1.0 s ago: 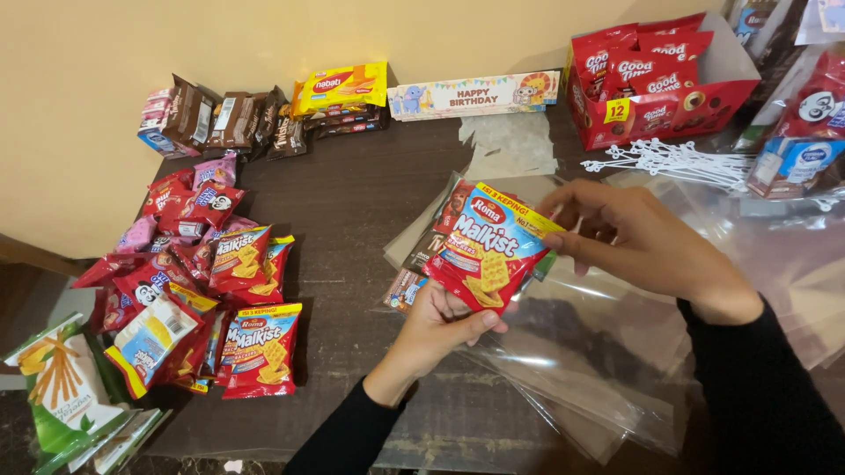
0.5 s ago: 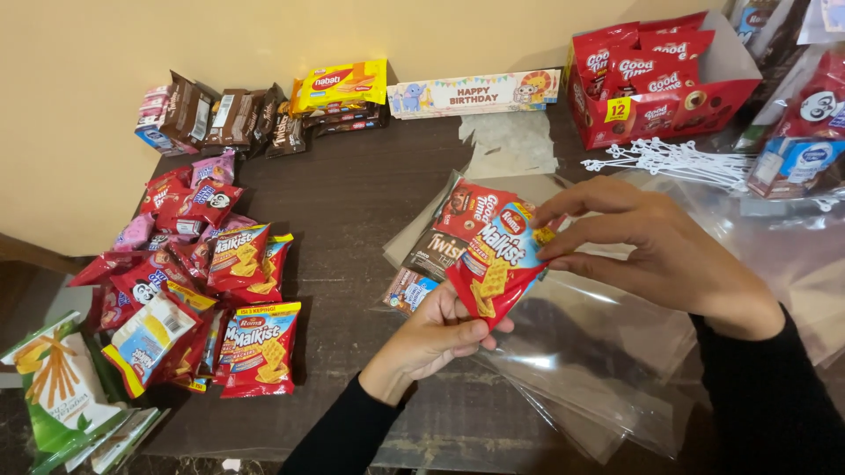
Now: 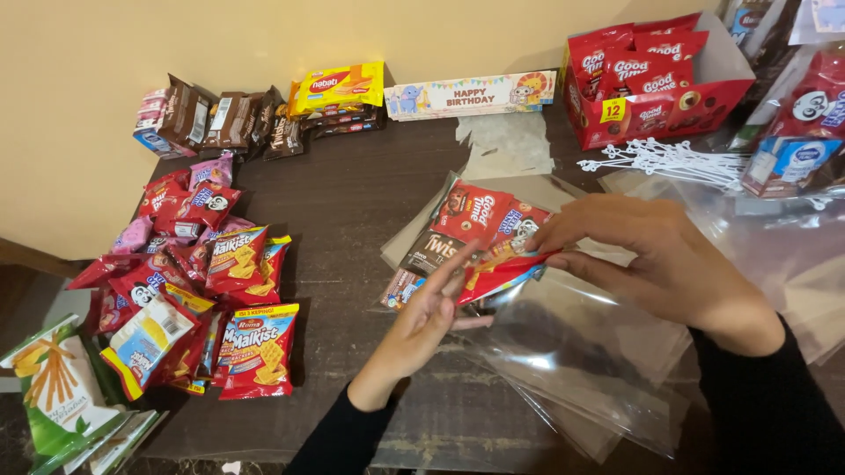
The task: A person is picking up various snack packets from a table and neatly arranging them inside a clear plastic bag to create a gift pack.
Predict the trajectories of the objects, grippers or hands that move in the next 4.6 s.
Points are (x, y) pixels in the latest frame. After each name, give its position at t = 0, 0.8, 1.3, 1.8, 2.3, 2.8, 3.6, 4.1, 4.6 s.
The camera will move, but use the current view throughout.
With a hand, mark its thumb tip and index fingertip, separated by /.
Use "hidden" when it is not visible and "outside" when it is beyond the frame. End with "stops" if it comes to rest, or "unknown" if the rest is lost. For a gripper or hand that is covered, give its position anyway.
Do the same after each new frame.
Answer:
red Malkist cracker packet: (502, 274) (478, 303) (484, 306) (488, 306) (488, 311) (490, 311) (515, 320) (522, 322) (516, 318)
left hand: (449, 303)/(473, 242) (492, 316)/(487, 282) (495, 319)/(484, 286) (479, 305)/(481, 284) (477, 302)/(481, 287) (479, 305)/(480, 292) (465, 299)/(484, 278) (447, 294)/(457, 250) (448, 283)/(516, 292)
right hand: (556, 264)/(540, 251) (508, 292)/(498, 282) (507, 286)/(506, 285) (510, 282)/(505, 280) (509, 294)/(484, 278) (506, 284)/(511, 285) (525, 274)/(518, 278) (537, 265)/(523, 273) (551, 278)/(533, 277)

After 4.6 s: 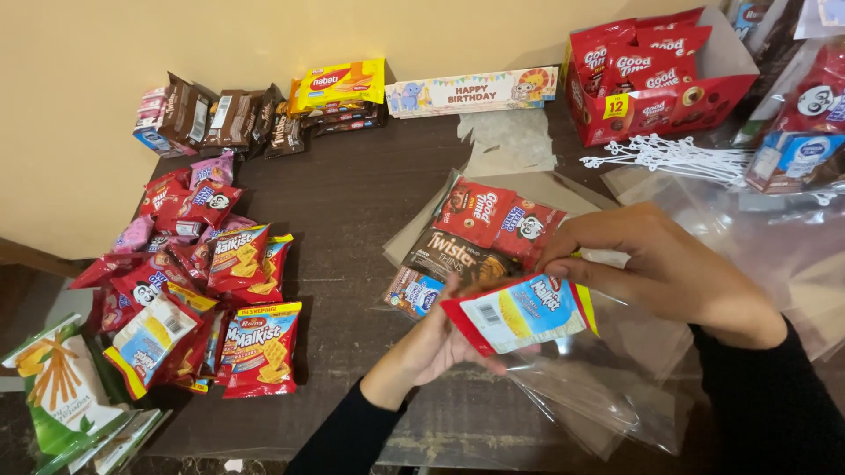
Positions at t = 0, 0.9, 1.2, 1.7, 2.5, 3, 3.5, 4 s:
red Malkist cracker packet: (520, 314) (526, 302) (644, 292) (669, 322) (707, 366) (644, 352) (583, 342) (554, 338)
left hand: (451, 280)/(519, 289) (505, 320)/(498, 273) (456, 289)/(460, 251) (431, 322)/(436, 297) (414, 326)/(414, 301) stops
right hand: (556, 274)/(537, 274) (540, 288)/(532, 281) (686, 290)/(691, 266) unknown

